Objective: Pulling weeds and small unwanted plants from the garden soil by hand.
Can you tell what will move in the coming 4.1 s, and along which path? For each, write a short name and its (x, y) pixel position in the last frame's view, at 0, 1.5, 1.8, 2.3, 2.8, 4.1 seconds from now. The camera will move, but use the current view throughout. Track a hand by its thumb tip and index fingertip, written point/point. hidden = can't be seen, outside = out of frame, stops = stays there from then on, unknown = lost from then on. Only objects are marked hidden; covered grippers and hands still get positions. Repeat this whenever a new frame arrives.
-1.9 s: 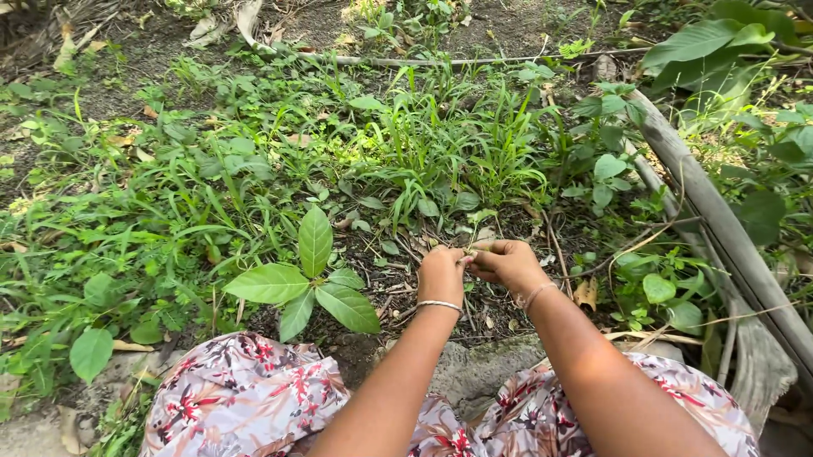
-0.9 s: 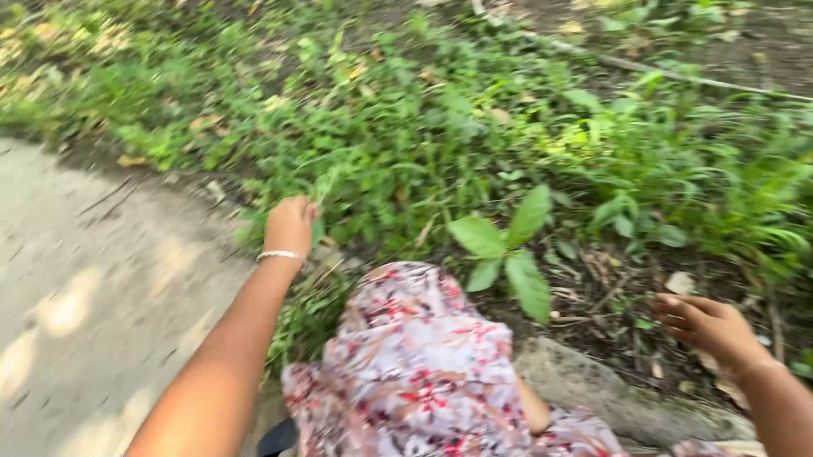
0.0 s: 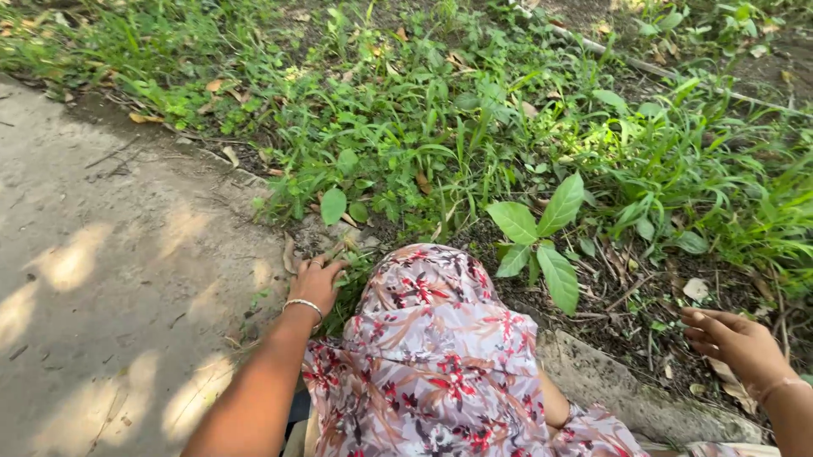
left hand: (335, 286)/(346, 264) (623, 259)/(635, 244) (607, 262)/(615, 250) (609, 241)/(618, 226) (593, 220)/(589, 208) (574, 217)/(574, 216)
right hand: (702, 315)/(689, 313) (718, 308)/(713, 293) (707, 299)/(700, 287) (709, 301)/(702, 285) (729, 275)/(738, 265) (732, 272)/(745, 268)

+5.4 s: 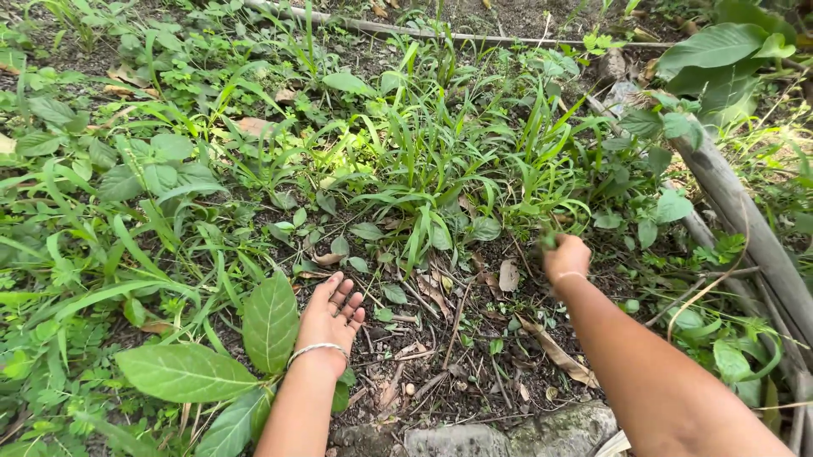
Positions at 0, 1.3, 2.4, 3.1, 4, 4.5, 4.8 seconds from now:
bunch of green grass and weeds: hidden (522, 291) (482, 288) (478, 289) (484, 281) stops
left hand: (331, 282)/(340, 277) (448, 297)/(451, 293) (410, 273)/(413, 264) (411, 229)/(412, 223) (392, 258)/(393, 261) (405, 258)/(401, 259) (412, 259)/(411, 261)
right hand: (539, 243)/(550, 240) (528, 298)/(523, 284) (493, 296)/(486, 284) (488, 300)/(482, 287) (491, 292)/(486, 281) stops

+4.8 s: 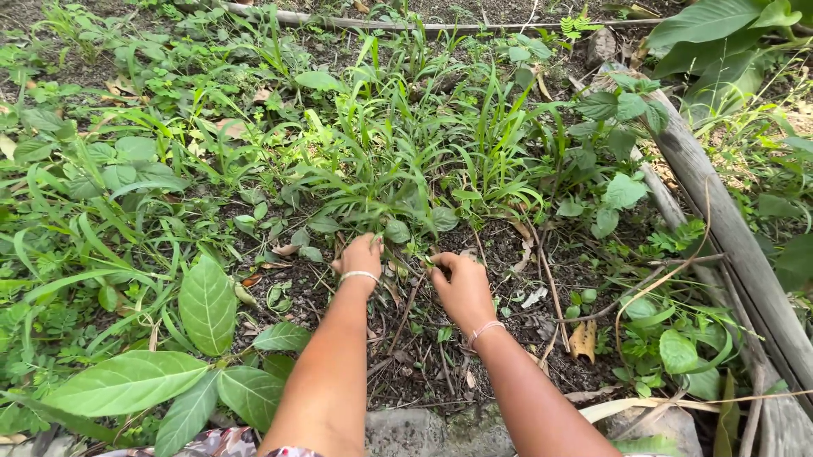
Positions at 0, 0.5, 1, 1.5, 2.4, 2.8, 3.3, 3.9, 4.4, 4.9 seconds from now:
bunch of green grass and weeds: (427, 264) (419, 246) (440, 257) (470, 265) (460, 240) (456, 242) (442, 255) (439, 267) (452, 254) (437, 262)
left hand: (378, 244)/(379, 245) (418, 262)/(423, 268) (445, 287)/(439, 269) (373, 267)/(376, 260) (399, 225)/(377, 242) (376, 242)/(381, 249) (437, 268)/(427, 267) (421, 252)/(453, 262) (345, 264)/(339, 256) (340, 268)/(332, 262)
right hand: (434, 270)/(433, 261) (438, 259)/(424, 266) (439, 260)/(429, 267) (482, 236)/(470, 245) (462, 242)/(451, 251) (457, 244)/(446, 254) (434, 259)/(436, 277) (428, 284)/(426, 277) (448, 258)/(439, 267) (433, 273)/(424, 287)

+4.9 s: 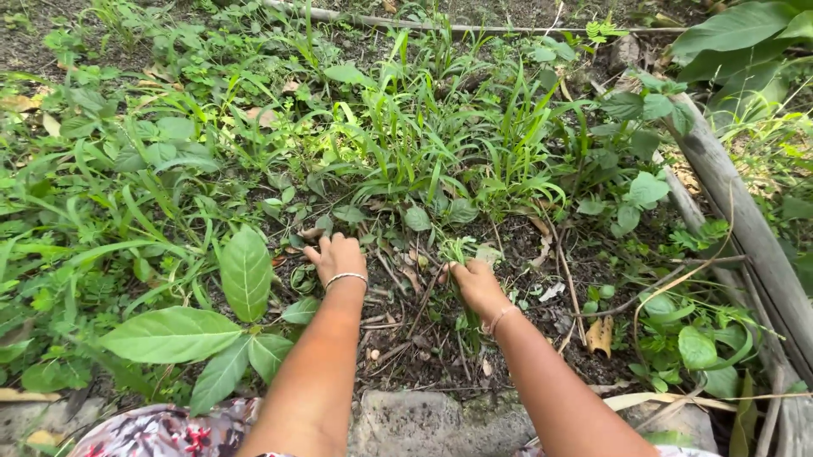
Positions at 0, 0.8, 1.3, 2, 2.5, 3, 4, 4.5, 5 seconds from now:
bunch of green grass and weeds: (456, 255) (448, 258) (461, 253) (474, 246) (464, 243) (455, 246) (462, 250) (466, 251) (438, 246)
left hand: (361, 257)/(353, 251) (388, 294)/(393, 291) (450, 257)/(444, 264) (377, 255)/(381, 251) (342, 230)/(325, 218) (338, 232)/(339, 236) (448, 260)/(449, 258) (433, 267)/(435, 260) (344, 227)/(344, 220)
right hand: (452, 265)/(443, 279) (442, 269)/(446, 279) (456, 269)/(456, 271) (471, 257)/(465, 260) (464, 252)/(453, 257) (452, 255)/(442, 261) (453, 253)/(455, 264) (458, 261)/(448, 269) (436, 257)/(433, 263)

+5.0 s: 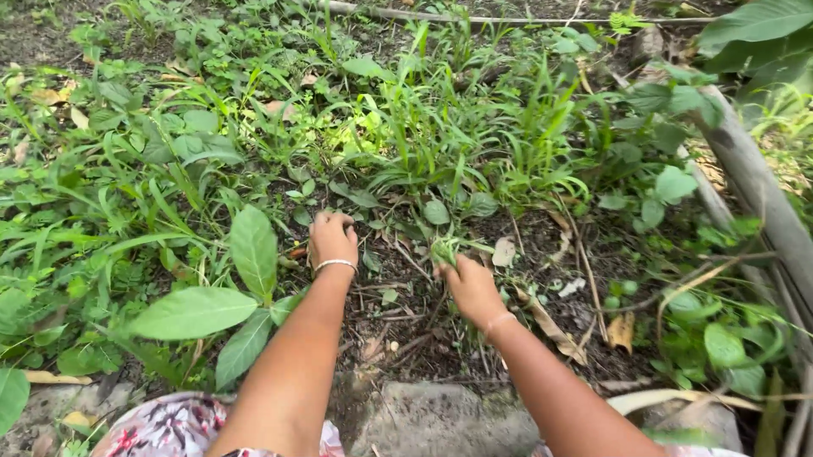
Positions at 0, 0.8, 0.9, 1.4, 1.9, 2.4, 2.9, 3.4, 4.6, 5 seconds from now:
bunch of green grass and weeds: (446, 253) (434, 247) (436, 249) (441, 259) (471, 252) (476, 247) (463, 242) (459, 240) (473, 255) (505, 274)
left hand: (351, 230)/(351, 223) (340, 221)/(339, 222) (349, 233)/(347, 232) (415, 263)/(411, 264) (456, 264)/(458, 257) (410, 253)/(412, 248) (401, 221)/(384, 212) (383, 226)/(387, 228) (454, 266)/(458, 261) (499, 279)/(504, 269)
right hand: (443, 264)/(440, 269) (437, 263)/(434, 270) (438, 264)/(435, 270) (443, 276)/(443, 280) (461, 259)/(468, 275) (468, 255)/(473, 265) (456, 252)/(456, 258) (452, 252)/(451, 259) (471, 273)/(479, 270) (515, 293)/(523, 278)

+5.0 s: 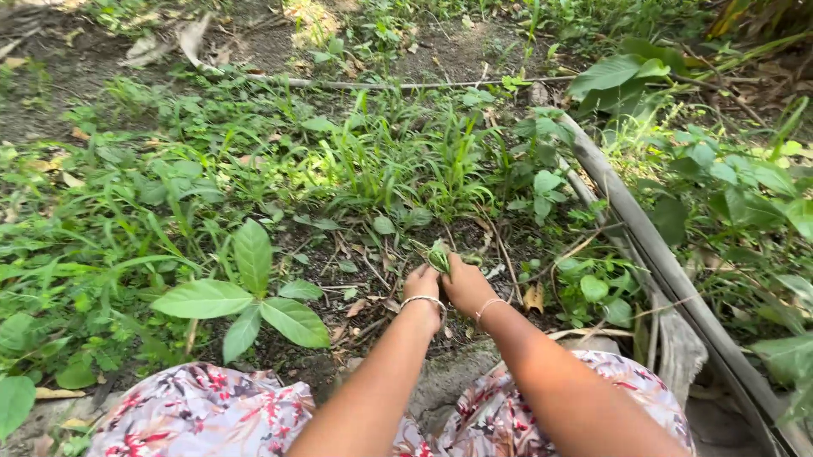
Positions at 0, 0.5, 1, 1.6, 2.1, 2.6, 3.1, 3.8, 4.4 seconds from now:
bunch of green grass and weeds: (437, 259) (436, 244) (433, 248) (419, 262) (412, 287) (381, 308) (383, 286) stops
left hand: (435, 267)/(439, 260) (448, 245)/(406, 248) (425, 233)/(429, 240) (418, 257)/(418, 258) (398, 263)/(406, 264) (370, 291)/(381, 292) (361, 266)/(371, 263) stops
right hand: (446, 272)/(451, 261) (449, 254)/(449, 253) (436, 255)/(434, 244) (434, 270)/(432, 232) (423, 271)/(419, 263) (448, 278)/(437, 277) (435, 264)/(433, 259) (431, 260)/(431, 258) (393, 265)/(393, 257)

